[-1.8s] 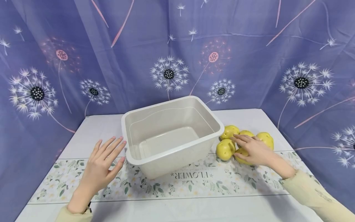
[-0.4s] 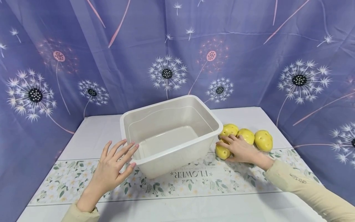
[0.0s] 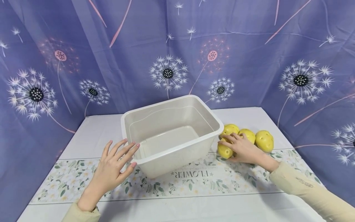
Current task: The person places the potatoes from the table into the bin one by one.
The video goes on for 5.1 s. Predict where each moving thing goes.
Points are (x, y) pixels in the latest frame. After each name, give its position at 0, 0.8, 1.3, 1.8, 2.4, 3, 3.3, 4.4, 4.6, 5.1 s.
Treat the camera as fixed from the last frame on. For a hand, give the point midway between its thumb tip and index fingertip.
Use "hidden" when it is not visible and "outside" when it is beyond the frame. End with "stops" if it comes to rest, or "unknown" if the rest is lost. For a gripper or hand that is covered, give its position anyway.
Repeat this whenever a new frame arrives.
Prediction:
yellow potato: (226, 148) (237, 133) (239, 118) (230, 103) (203, 103) (189, 107) (187, 110) (153, 153) stops
left hand: (139, 154) (141, 153) (145, 153) stops
right hand: (225, 152) (237, 137) (239, 122) (231, 108) (205, 107) (190, 109) (189, 113) (200, 105) (208, 105) (227, 110)

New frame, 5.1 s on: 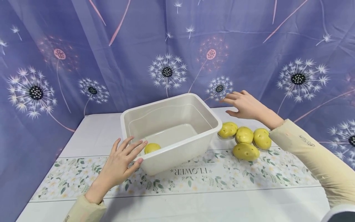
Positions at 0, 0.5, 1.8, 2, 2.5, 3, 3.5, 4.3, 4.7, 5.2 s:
yellow potato: (228, 129) (228, 129) (228, 129) (226, 130) (226, 131) (227, 129) (232, 121) (232, 108) (224, 101) (210, 100)
right hand: (226, 108) (232, 116) (227, 131) (227, 132) (227, 133) (227, 130) (232, 122) (233, 109) (225, 103) (210, 102)

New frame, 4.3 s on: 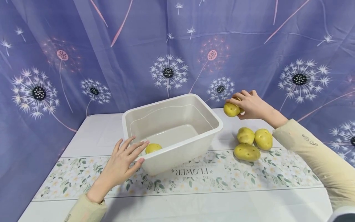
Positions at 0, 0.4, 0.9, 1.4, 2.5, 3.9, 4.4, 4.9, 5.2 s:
yellow potato: (233, 108) (225, 102) (210, 100) (198, 103) (185, 136) stops
right hand: (234, 109) (226, 103) (211, 102) (198, 103) (202, 103) (245, 126) (243, 133) (240, 135) (240, 137)

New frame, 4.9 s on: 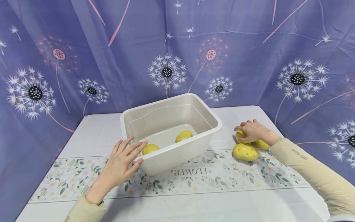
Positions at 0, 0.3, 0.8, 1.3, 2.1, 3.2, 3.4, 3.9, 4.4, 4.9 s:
yellow potato: (242, 135) (242, 135) (241, 134) (244, 122) (236, 106) (204, 96) (198, 96) (188, 103) (185, 108) (186, 111)
right hand: (238, 135) (239, 136) (238, 135) (240, 125) (232, 110) (201, 102) (195, 104) (185, 110) (184, 114) (185, 115)

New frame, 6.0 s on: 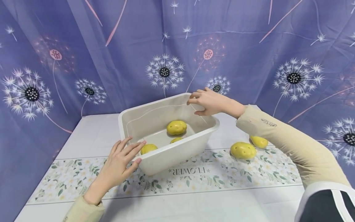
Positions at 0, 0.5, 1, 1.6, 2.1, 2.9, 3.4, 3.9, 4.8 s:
yellow potato: (243, 150) (243, 150) (243, 150) (243, 150) (243, 150) (243, 150) (240, 150) (240, 149) (240, 132)
right hand: (193, 110) (208, 111) (223, 116) (239, 131) (242, 142) (237, 150) (237, 152) (238, 150) (238, 134)

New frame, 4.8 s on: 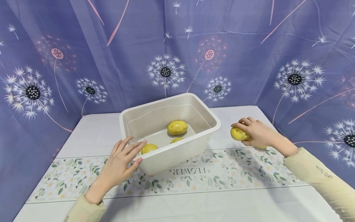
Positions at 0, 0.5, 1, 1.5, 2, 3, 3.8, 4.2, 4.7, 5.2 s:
yellow potato: (241, 133) (237, 122) (226, 106) (210, 98) (195, 97) (184, 106) (183, 118) stops
right hand: (239, 135) (235, 123) (225, 108) (208, 100) (194, 99) (185, 107) (184, 109) (188, 107) (204, 108) (220, 112)

